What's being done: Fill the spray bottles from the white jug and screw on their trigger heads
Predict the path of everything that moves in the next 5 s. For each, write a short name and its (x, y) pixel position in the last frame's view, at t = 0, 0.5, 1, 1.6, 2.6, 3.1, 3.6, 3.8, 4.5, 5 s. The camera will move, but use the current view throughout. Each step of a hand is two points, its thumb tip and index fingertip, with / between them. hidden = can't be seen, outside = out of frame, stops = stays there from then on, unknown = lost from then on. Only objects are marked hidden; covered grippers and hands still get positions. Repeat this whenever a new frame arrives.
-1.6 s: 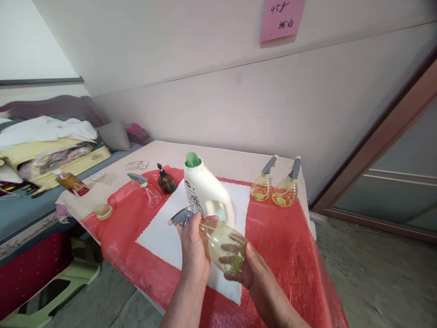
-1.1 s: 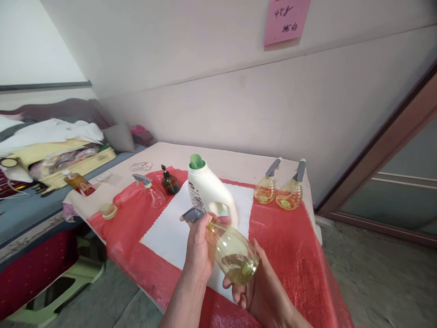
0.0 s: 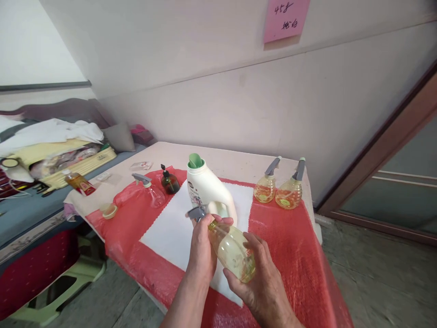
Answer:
yellow spray bottle: (234, 250) (234, 261) (231, 256) (232, 252) (206, 226) (171, 218) (146, 213) (138, 211) stops
yellow spray bottle: (290, 192) (290, 192) (290, 192) (290, 192) (290, 192) (290, 192) (290, 192) (290, 192) (295, 194) (247, 243)
grey trigger head: (300, 169) (300, 169) (300, 169) (300, 169) (300, 169) (300, 169) (300, 169) (300, 169) (301, 164) (214, 215)
left hand: (212, 214)/(216, 220) (213, 216)/(216, 222) (210, 214)/(212, 220) (210, 214)/(212, 222) (205, 218)/(192, 202) unknown
right hand: (233, 266)/(244, 235) (245, 240)/(222, 249) (240, 251)/(231, 243) (236, 259)/(236, 240) (238, 243)/(229, 234) (250, 236)/(237, 237) (261, 230)/(248, 234) (281, 224)/(269, 232) (326, 231)/(310, 233) (284, 229)/(261, 232)

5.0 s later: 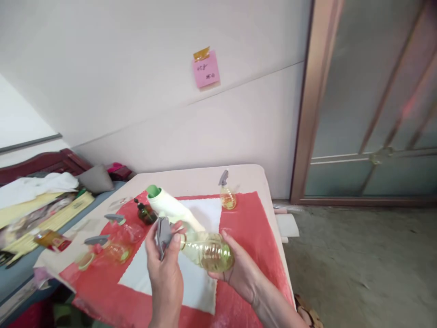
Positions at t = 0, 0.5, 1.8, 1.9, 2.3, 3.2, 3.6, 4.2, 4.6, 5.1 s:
yellow spray bottle: (208, 251) (187, 269) (196, 245) (197, 234) (170, 192) (149, 177) (191, 213) (203, 246) (187, 254) (179, 265)
grey trigger head: (163, 235) (141, 246) (96, 279) (101, 273) (106, 269) (112, 265) (117, 261) (130, 252) (146, 245) (138, 247)
left hand: (177, 232)/(163, 221) (147, 243)/(155, 249) (102, 265)/(112, 262) (105, 262)/(115, 260) (110, 258)/(119, 257) (115, 255)/(124, 254) (121, 251)/(129, 251) (136, 243)/(143, 245) (153, 241)/(162, 245) (148, 244)/(153, 248)
right hand: (222, 231)/(210, 238) (174, 284)/(186, 254) (189, 256)/(199, 234) (187, 244)/(197, 223) (158, 202)/(170, 180) (131, 180)/(142, 157) (190, 212)/(196, 203) (207, 241)/(210, 232) (189, 261)/(198, 241) (185, 265)/(191, 252)

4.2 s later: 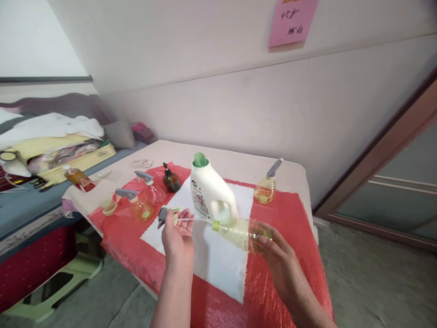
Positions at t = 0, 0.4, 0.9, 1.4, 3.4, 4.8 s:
yellow spray bottle: (244, 234) (229, 238) (218, 246) (217, 246) (180, 184) (181, 184)
yellow spray bottle: (265, 190) (265, 190) (265, 190) (265, 190) (265, 190) (232, 244)
grey trigger head: (164, 216) (187, 216) (179, 215) (179, 214) (176, 166) (176, 166)
grey trigger head: (274, 168) (274, 168) (274, 168) (274, 168) (274, 168) (213, 211)
left hand: (171, 209)/(177, 213) (196, 213)/(203, 220) (191, 216)/(194, 221) (189, 214)/(193, 221) (177, 171)/(172, 169) (237, 220)/(228, 213)
right hand: (262, 234)/(257, 223) (245, 251)/(248, 230) (240, 254)/(232, 237) (232, 256)/(230, 238) (241, 238)/(229, 242) (271, 230)/(249, 233)

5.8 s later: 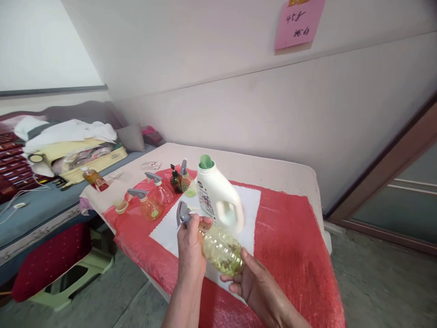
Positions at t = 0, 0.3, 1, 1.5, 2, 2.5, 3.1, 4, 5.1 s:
yellow spray bottle: (222, 251) (225, 250) (236, 242) (244, 202) (225, 151) (207, 138) (252, 216) (236, 241) (238, 239)
grey trigger head: (183, 214) (187, 215) (142, 230) (149, 223) (149, 221) (147, 221) (152, 219) (188, 217) (194, 216)
left hand: (196, 214)/(199, 218) (200, 214)/(203, 219) (154, 219)/(160, 223) (160, 215)/(166, 218) (159, 213)/(165, 217) (158, 213)/(164, 217) (163, 211)/(169, 216) (199, 214)/(203, 221) (205, 213)/(213, 219)
right hand: (240, 246)/(226, 245) (242, 240)/(226, 244) (255, 246)/(248, 232) (263, 206)/(258, 193) (219, 156)/(230, 132) (195, 132)/(208, 114) (271, 214)/(263, 207) (259, 245)/(254, 233) (252, 248)/(255, 232)

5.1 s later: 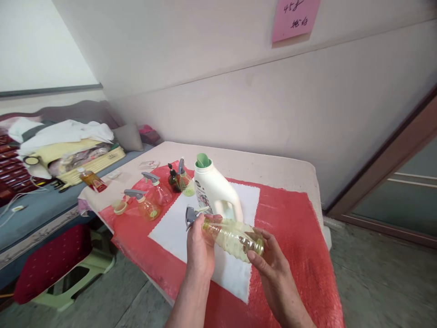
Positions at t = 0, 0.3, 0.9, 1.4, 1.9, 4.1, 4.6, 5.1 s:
yellow spray bottle: (236, 239) (233, 239) (229, 246) (223, 239) (224, 245) hidden (163, 216) (163, 216)
grey trigger head: (190, 216) (191, 215) (189, 214) (185, 216) (188, 213) hidden (152, 193) (152, 193)
left hand: (202, 213)/(211, 219) (201, 212)/(209, 218) (200, 214)/(205, 220) stops
right hand: (250, 247)/(253, 231) (246, 254)/(254, 232) (248, 246)/(240, 238) (243, 253)/(244, 231) (244, 248)/(241, 235) (239, 257)/(243, 243) (236, 256)/(239, 243) (235, 258)/(235, 247)

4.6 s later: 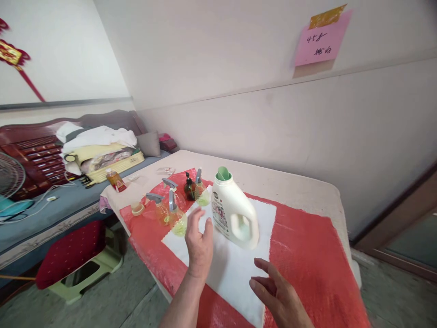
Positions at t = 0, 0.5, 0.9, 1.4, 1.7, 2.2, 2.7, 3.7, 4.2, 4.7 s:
left hand: (207, 219)/(203, 211) (222, 223)/(225, 229) (224, 227)/(228, 236) (224, 227)/(228, 228) (227, 226)/(227, 234) (227, 229)/(232, 231) (236, 233)/(237, 246) (230, 234)/(246, 275) (225, 229)/(237, 265) (211, 222)/(226, 239)
right hand: (254, 275)/(255, 262) (253, 277)/(251, 265) (252, 277)/(250, 267) (250, 278)/(249, 268) (251, 278)/(249, 268) (251, 279)/(249, 269) (245, 280)/(244, 274) (300, 255)/(297, 297) (297, 253)/(299, 299) (277, 256)/(281, 287)

